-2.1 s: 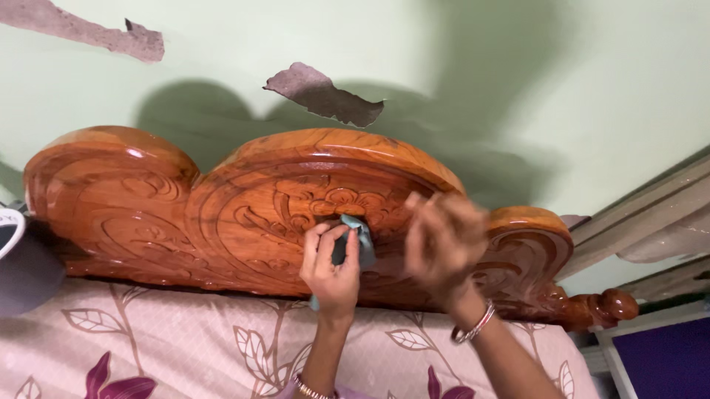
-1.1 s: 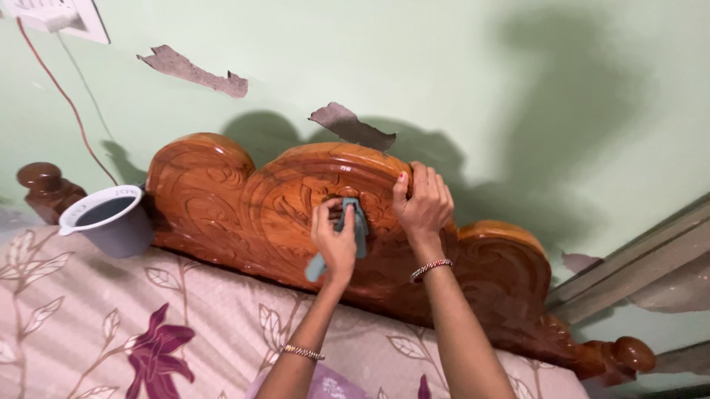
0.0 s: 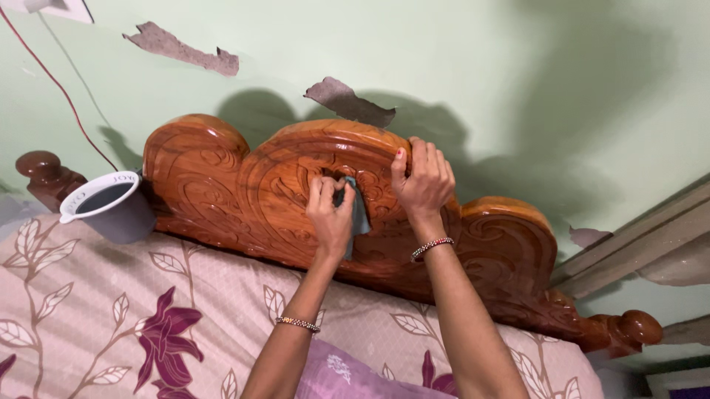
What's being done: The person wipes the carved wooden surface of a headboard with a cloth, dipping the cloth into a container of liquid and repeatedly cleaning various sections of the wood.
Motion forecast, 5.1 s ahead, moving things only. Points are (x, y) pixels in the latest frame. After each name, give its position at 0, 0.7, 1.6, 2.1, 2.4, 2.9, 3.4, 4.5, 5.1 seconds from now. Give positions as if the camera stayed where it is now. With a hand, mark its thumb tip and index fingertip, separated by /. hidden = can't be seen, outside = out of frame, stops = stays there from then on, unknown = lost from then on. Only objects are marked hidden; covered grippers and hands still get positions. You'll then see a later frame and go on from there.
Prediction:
light blue cloth: (356, 212) (353, 217) (361, 215) (358, 218) (362, 212) (370, 214) (331, 232) (367, 204) (377, 213)
left hand: (347, 184)/(340, 187) (345, 184)/(338, 186) (358, 187)/(349, 186) (355, 187)/(347, 187) (363, 185)/(355, 188) (369, 174)/(363, 175) (372, 176)/(366, 178) (347, 152)/(342, 159) (362, 158)/(356, 165)

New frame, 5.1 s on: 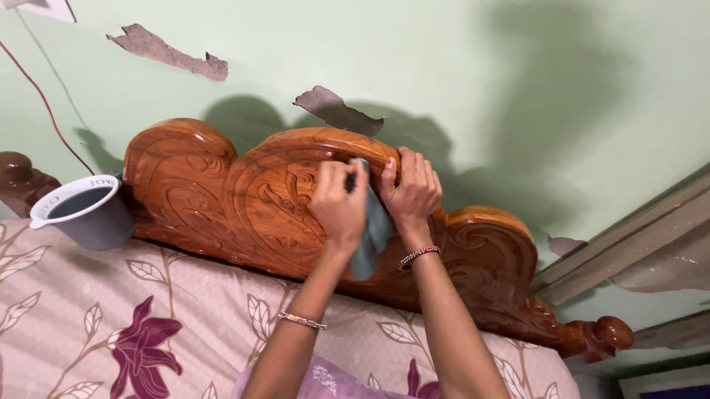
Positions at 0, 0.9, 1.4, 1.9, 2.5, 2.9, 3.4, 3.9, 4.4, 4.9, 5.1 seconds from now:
light blue cloth: (372, 221) (275, 243) (246, 234) (233, 241) (211, 192) (209, 181) (200, 182) (202, 185) (235, 201) (284, 170) (329, 176)
left hand: (357, 165)/(351, 172) (232, 194)/(229, 203) (265, 166)/(262, 168) (237, 178)/(236, 188) (198, 114)/(192, 118) (194, 114)/(194, 112) (196, 103)/(198, 106) (184, 107)/(189, 108) (259, 129)/(251, 127) (353, 121)/(349, 124) (411, 137)/(406, 139)
right hand: (393, 158)/(401, 148) (395, 158)/(402, 150) (396, 157)/(403, 150) (398, 158)/(404, 150) (395, 156)/(402, 147) (394, 154)/(402, 146) (394, 156)/(402, 147) (398, 157)/(405, 149) (397, 158)/(406, 149) (401, 161)/(405, 155) (407, 166)/(406, 157)

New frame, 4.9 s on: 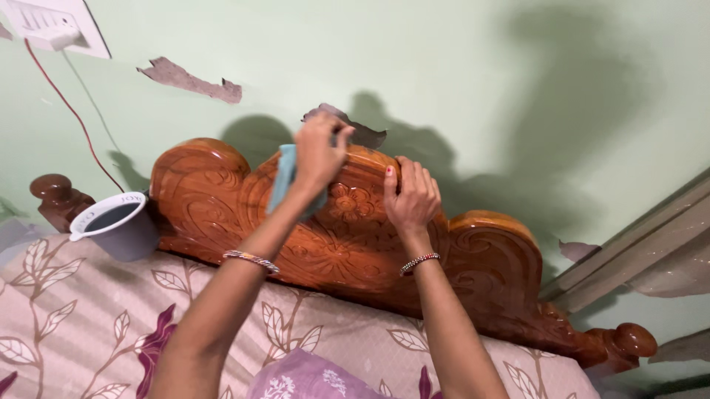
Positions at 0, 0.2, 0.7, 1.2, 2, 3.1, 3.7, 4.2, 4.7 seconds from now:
light blue cloth: (287, 177) (330, 182) (451, 228) (405, 191) (424, 195) (375, 179) (391, 200) (345, 203) (380, 191)
left hand: (350, 130)/(346, 133) (405, 143)/(401, 145) (381, 110)/(371, 121) (315, 117)/(316, 141) (323, 129)/(321, 141) (327, 132)/(324, 141) (346, 139)/(341, 146) (341, 138)/(343, 150) (342, 141)/(348, 143)
right hand: (394, 165)/(400, 160) (401, 170)/(401, 162) (497, 180)/(495, 171) (354, 144)/(366, 143) (416, 193)/(430, 182) (377, 181)/(383, 157) (393, 198)/(382, 185) (357, 177)/(344, 163) (384, 184)/(375, 170)

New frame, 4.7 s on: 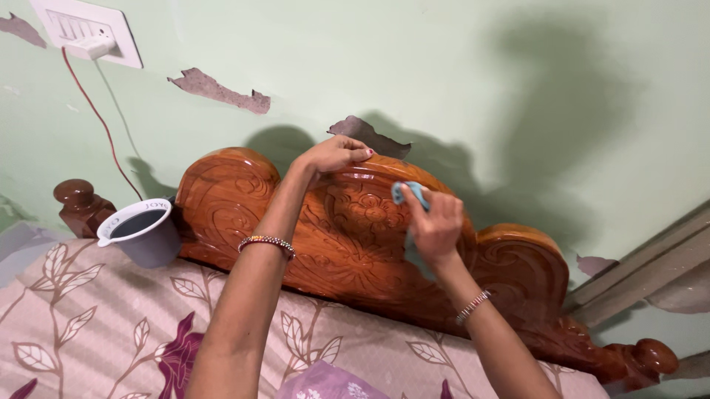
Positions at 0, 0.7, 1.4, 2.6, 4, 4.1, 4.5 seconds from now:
light blue cloth: (410, 205) (318, 268) (298, 257) (420, 242) (509, 312) (528, 326) (543, 272)
left hand: (370, 154)/(375, 156) (369, 159)/(371, 157) (369, 148)/(369, 152) (376, 161)/(366, 119) (448, 209)/(438, 186) stops
right hand: (414, 198)/(406, 184) (290, 222)/(289, 211) (298, 224)/(295, 214) (426, 183)/(418, 166) (559, 283)/(558, 265) (560, 285)/(563, 271) (539, 248)/(538, 229)

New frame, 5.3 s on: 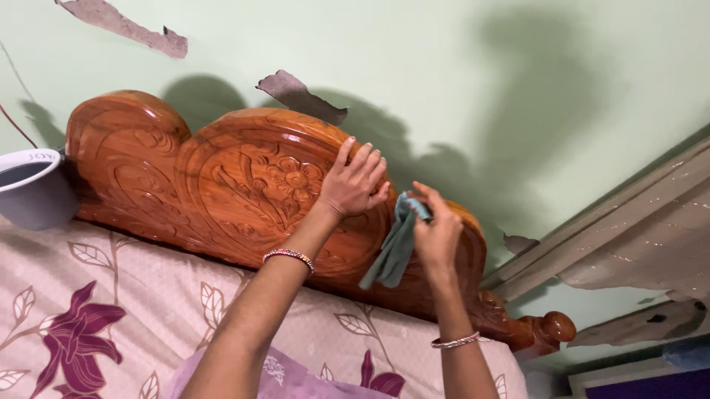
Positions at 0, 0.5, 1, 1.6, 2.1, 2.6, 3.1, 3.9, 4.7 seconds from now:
light blue cloth: (396, 242) (414, 231) (386, 247) (384, 251) (385, 250) (384, 254) (453, 262) (452, 261) (420, 284)
left hand: (387, 182)/(379, 158) (388, 184)/(379, 161) (387, 185)/(378, 161) (389, 186)/(379, 162) (387, 184)/(380, 161) (386, 183)/(379, 160) (387, 183)/(380, 160) (387, 180)/(380, 158) (409, 252)/(413, 251)
right hand: (419, 207)/(418, 178) (455, 177)/(452, 170) (408, 202)/(402, 190) (410, 224)/(405, 183) (402, 220)/(406, 197) (387, 232)/(402, 196) (452, 275)/(452, 257) (462, 255)/(467, 247) (428, 238)/(427, 234)

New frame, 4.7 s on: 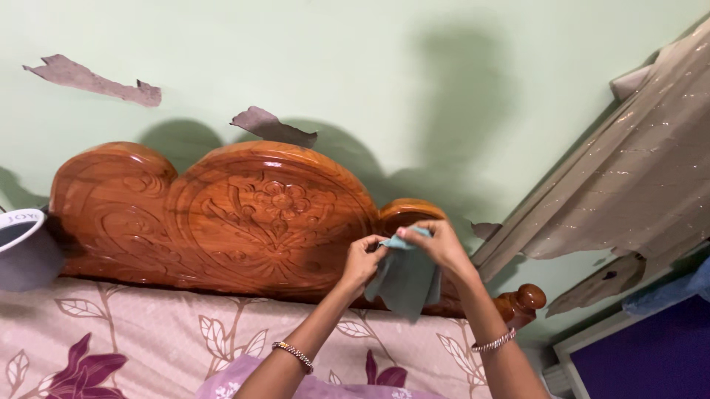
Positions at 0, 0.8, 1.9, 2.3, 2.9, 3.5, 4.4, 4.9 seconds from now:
light blue cloth: (404, 272) (396, 235) (402, 251) (420, 241) (422, 244) (421, 235) (410, 259) (377, 291)
left hand: (390, 245)/(393, 245) (381, 229)/(379, 226) (405, 265)/(402, 265) (376, 235)/(375, 225) (367, 202)/(367, 190) stops
right hand: (403, 228)/(402, 226) (384, 195)/(383, 192) (408, 206)/(419, 204) (444, 194)/(441, 182) (440, 231)/(453, 213) (399, 239)/(414, 223) (376, 262)/(385, 243) (369, 307)/(369, 297)

